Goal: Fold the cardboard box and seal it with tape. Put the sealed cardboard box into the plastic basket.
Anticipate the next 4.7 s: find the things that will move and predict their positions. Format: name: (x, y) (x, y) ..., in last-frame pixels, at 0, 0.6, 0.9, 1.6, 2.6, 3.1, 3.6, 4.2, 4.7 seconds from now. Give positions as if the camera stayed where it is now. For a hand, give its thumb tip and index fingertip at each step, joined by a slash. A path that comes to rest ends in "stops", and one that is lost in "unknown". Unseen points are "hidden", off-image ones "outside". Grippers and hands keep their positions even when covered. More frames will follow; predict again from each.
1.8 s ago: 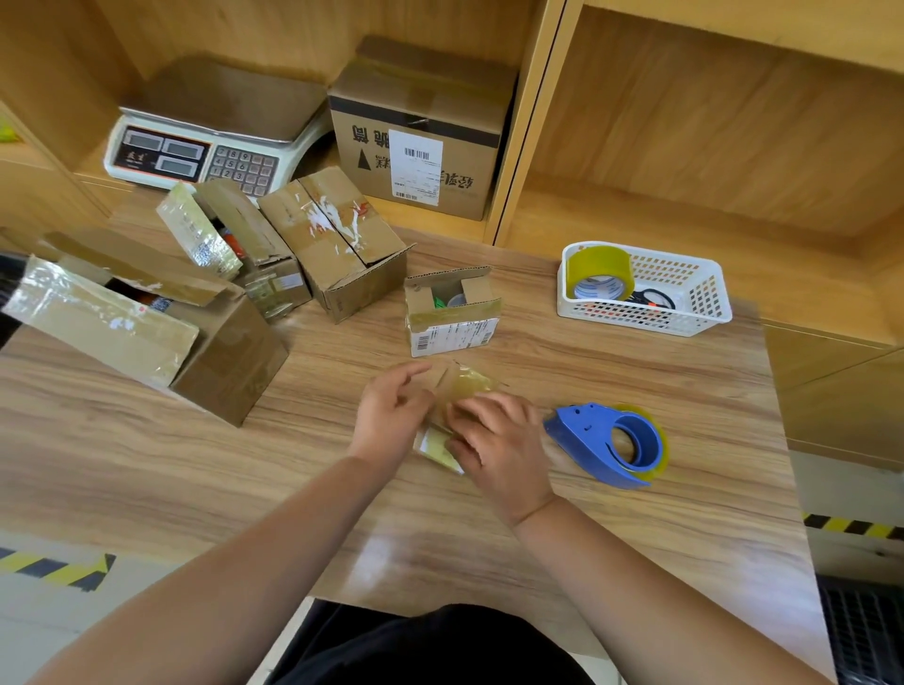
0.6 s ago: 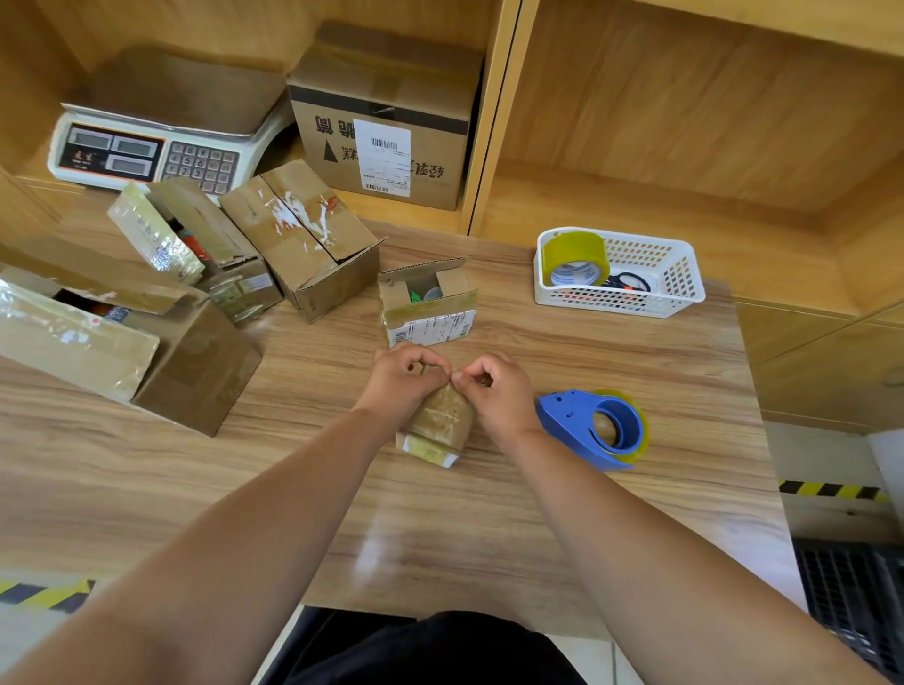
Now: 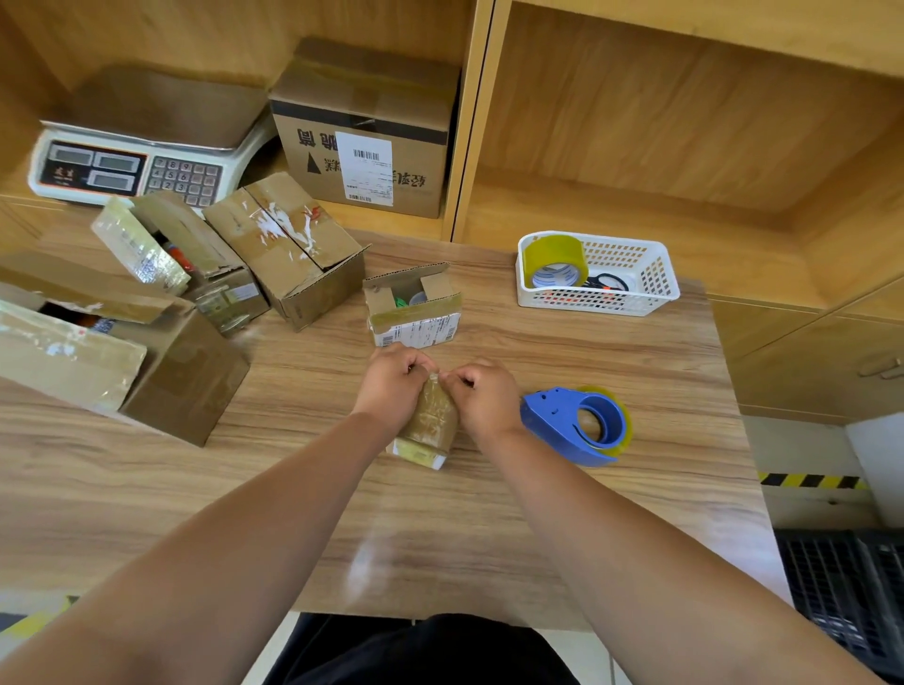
small taped cardboard box: (428, 421) (417, 419) (414, 412) (386, 414) (388, 401) (364, 445) (255, 587) outside outside
left hand: (425, 365)/(437, 373) (401, 380)/(410, 380) (392, 408)/(393, 388) (360, 386)/(339, 382) (334, 379)/(347, 395) (338, 455)/(317, 440) (216, 625)/(176, 576) outside outside
right hand: (441, 371)/(442, 384) (409, 420)/(419, 400) (400, 443)/(397, 418) (417, 381)/(436, 383) (436, 375)/(418, 403) (419, 430)/(416, 421) (314, 565)/(307, 564) outside outside

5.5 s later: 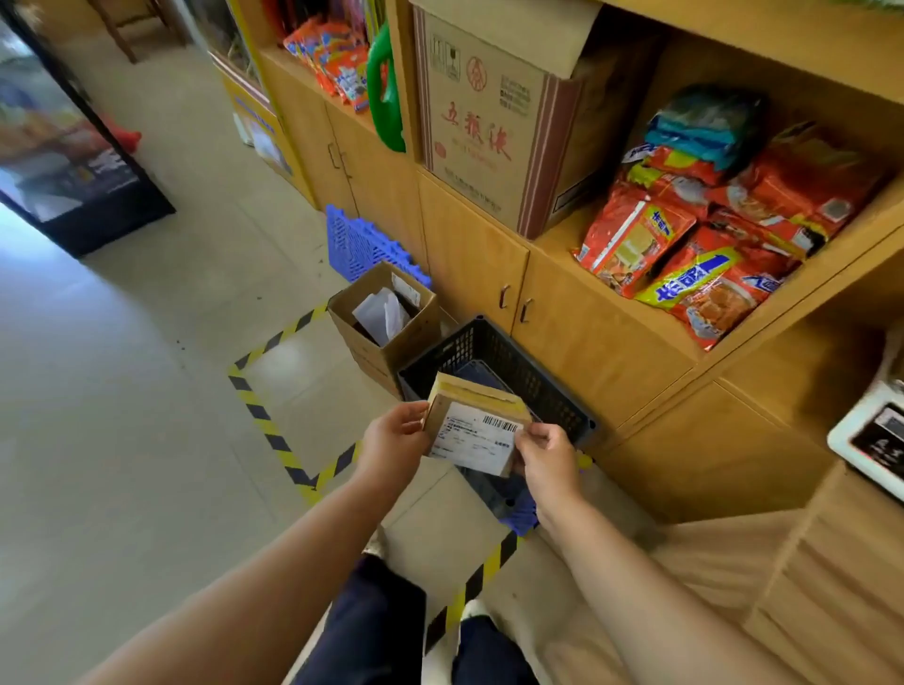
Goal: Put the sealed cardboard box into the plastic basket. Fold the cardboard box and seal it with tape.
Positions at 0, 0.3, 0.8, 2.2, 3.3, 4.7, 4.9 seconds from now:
small taped cardboard box: (476, 427) (481, 405) (465, 395) (478, 381) (477, 371) stops
left hand: (429, 426)/(437, 410) (436, 359)/(451, 350) (438, 327)/(438, 328) (462, 367)/(468, 366) (517, 277)/(523, 272) outside outside
right hand: (518, 428)/(520, 430) (497, 387)/(493, 374) (468, 360)/(475, 360) (483, 381)/(485, 379) (538, 333)/(540, 316) unknown

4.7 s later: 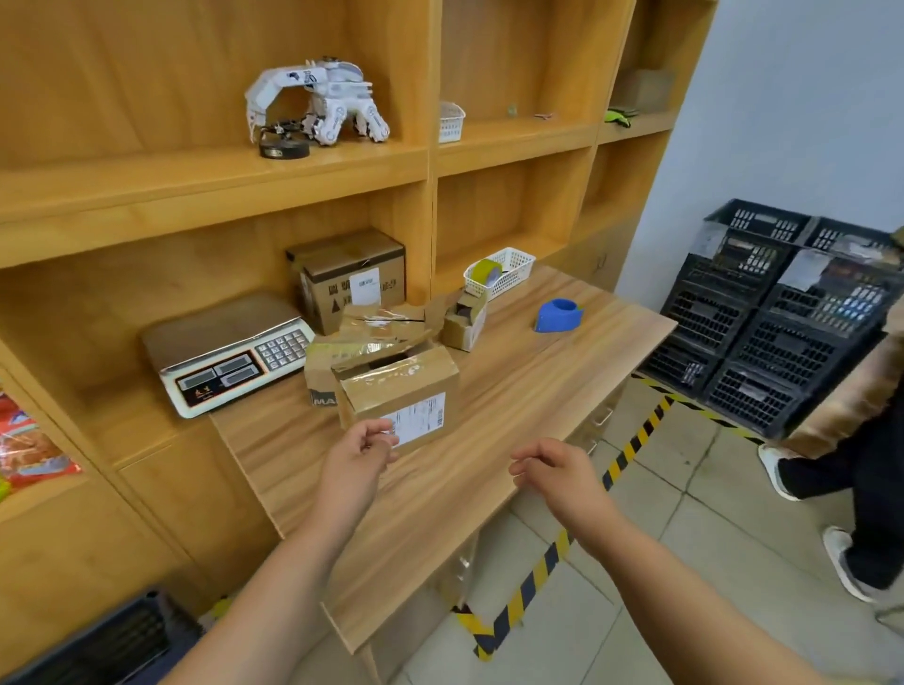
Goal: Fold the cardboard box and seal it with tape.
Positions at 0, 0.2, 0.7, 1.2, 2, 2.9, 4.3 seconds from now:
larger cardboard box with shipping label: (398, 395) (398, 395) (399, 397) (404, 396) (490, 354) (486, 355) (480, 368)
left hand: (382, 437)/(395, 423) (393, 385)/(402, 374) (373, 371)/(361, 362) (404, 388)/(396, 386) (503, 340)/(495, 325) (496, 312)/(471, 299) (503, 309)/(472, 314)
right hand: (525, 465)/(508, 460) (540, 411)/(527, 407) (499, 362)/(488, 359) (477, 350)/(460, 342) (543, 311)/(534, 308) (521, 312)/(505, 296) (514, 311)/(497, 300)

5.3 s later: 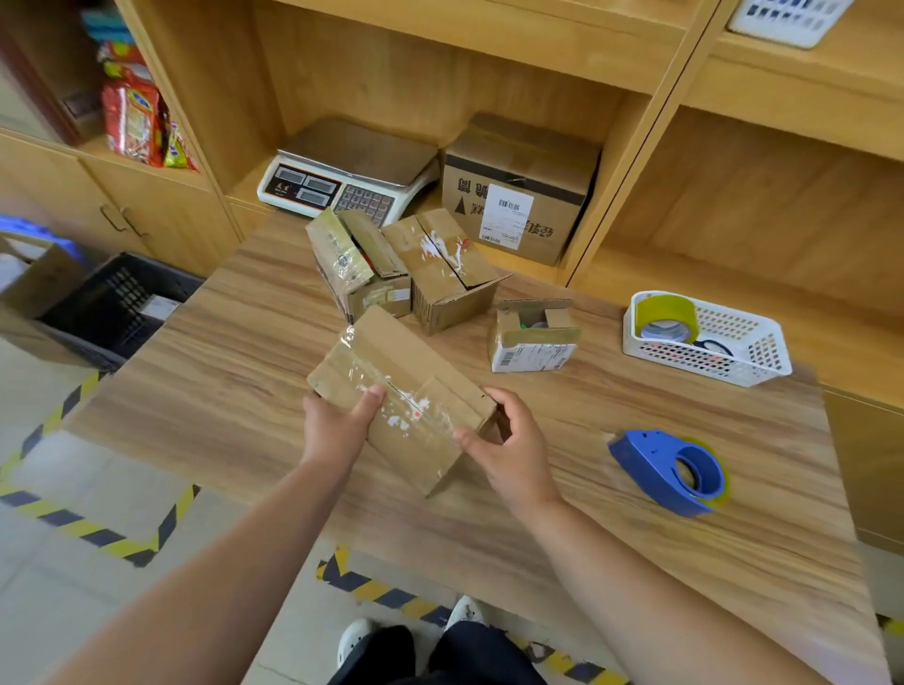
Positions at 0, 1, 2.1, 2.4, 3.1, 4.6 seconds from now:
larger cardboard box with shipping label: (403, 400) (351, 409) (349, 401) (350, 397) (366, 383) (380, 415)
left hand: (381, 387)/(340, 394) (372, 440)/(325, 408) (287, 413)/(281, 380) (280, 392)/(286, 373) (297, 371)/(305, 349) (326, 392)/(332, 353)
right hand: (448, 428)/(472, 387) (422, 427)/(421, 419) (436, 411)/(419, 375) (438, 404)/(425, 358) (421, 417)/(433, 354) (441, 432)/(431, 388)

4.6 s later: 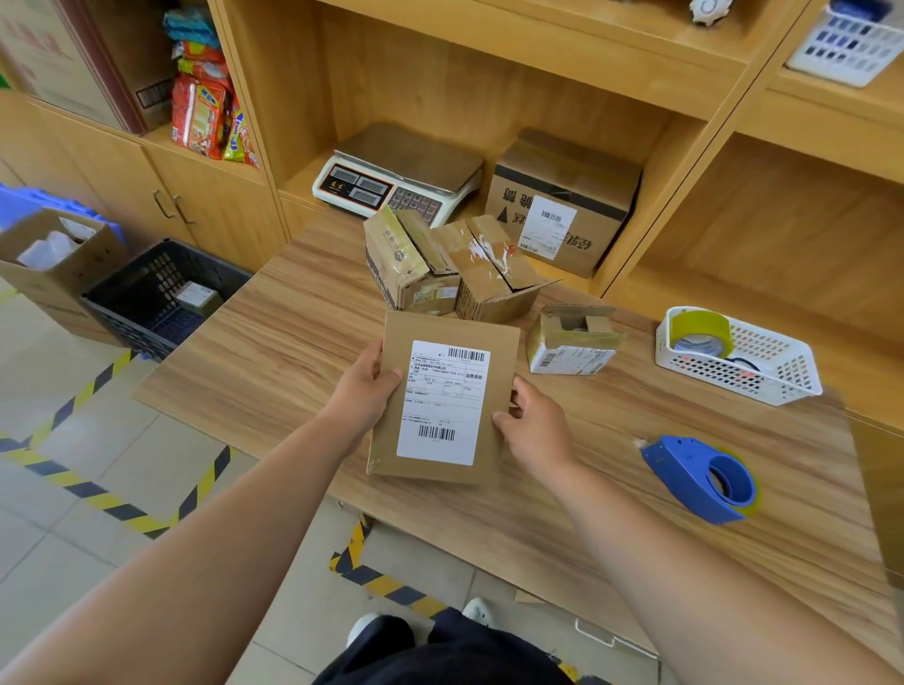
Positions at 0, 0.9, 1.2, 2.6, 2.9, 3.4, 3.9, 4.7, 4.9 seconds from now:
larger cardboard box with shipping label: (442, 398) (442, 386) (450, 415) (395, 371) (399, 370) (401, 370) (422, 370) (490, 404) (493, 406)
left hand: (395, 372)/(400, 338) (367, 364)/(388, 352) (376, 372)/(400, 365) (340, 367)/(351, 342) (373, 384)/(357, 333) (335, 371)/(360, 372) (368, 383)/(366, 409) (468, 432)/(425, 410) (469, 432)/(429, 407)
right hand: (498, 418)/(490, 377) (482, 409)/(538, 327) (490, 441)/(548, 395) (433, 414)/(435, 362) (411, 398)/(436, 372) (418, 401)/(441, 380) (445, 411)/(468, 373) (519, 444)/(524, 458) (521, 448)/(548, 427)

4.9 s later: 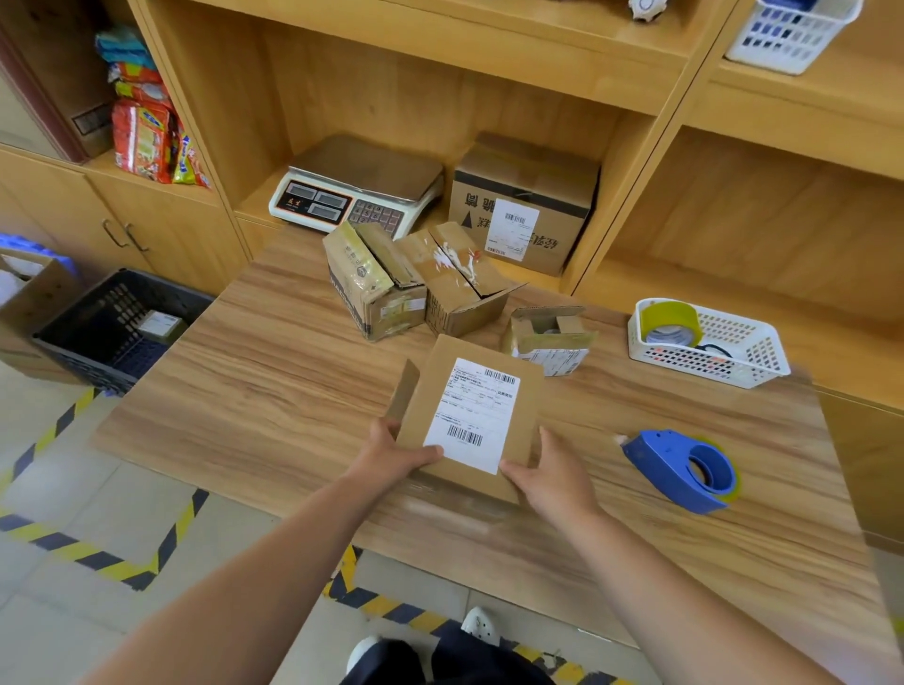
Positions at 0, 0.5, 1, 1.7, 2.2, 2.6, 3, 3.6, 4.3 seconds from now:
larger cardboard box with shipping label: (468, 419) (475, 417) (527, 417) (543, 433) (506, 433) (505, 439) (518, 432) (536, 433) (533, 432)
blue tape dispenser: (681, 469) (681, 469) (681, 469) (681, 469) (681, 469) (681, 469) (681, 469) (679, 460) (680, 417)
left hand: (445, 449)/(403, 427) (447, 433)/(406, 412) (512, 426)/(487, 375) (516, 455)/(535, 395) (489, 451)/(503, 408) (565, 450)/(560, 394) (573, 450)/(563, 413) (579, 445)/(565, 420) (652, 343)/(649, 330)
right hand: (499, 461)/(525, 435) (497, 452)/(517, 410) (544, 482)/(562, 435) (631, 423)/(643, 414) (560, 457)/(574, 449) (581, 462)/(579, 476) (632, 451)/(625, 461) (675, 477)/(698, 465) (705, 445)/(707, 418)

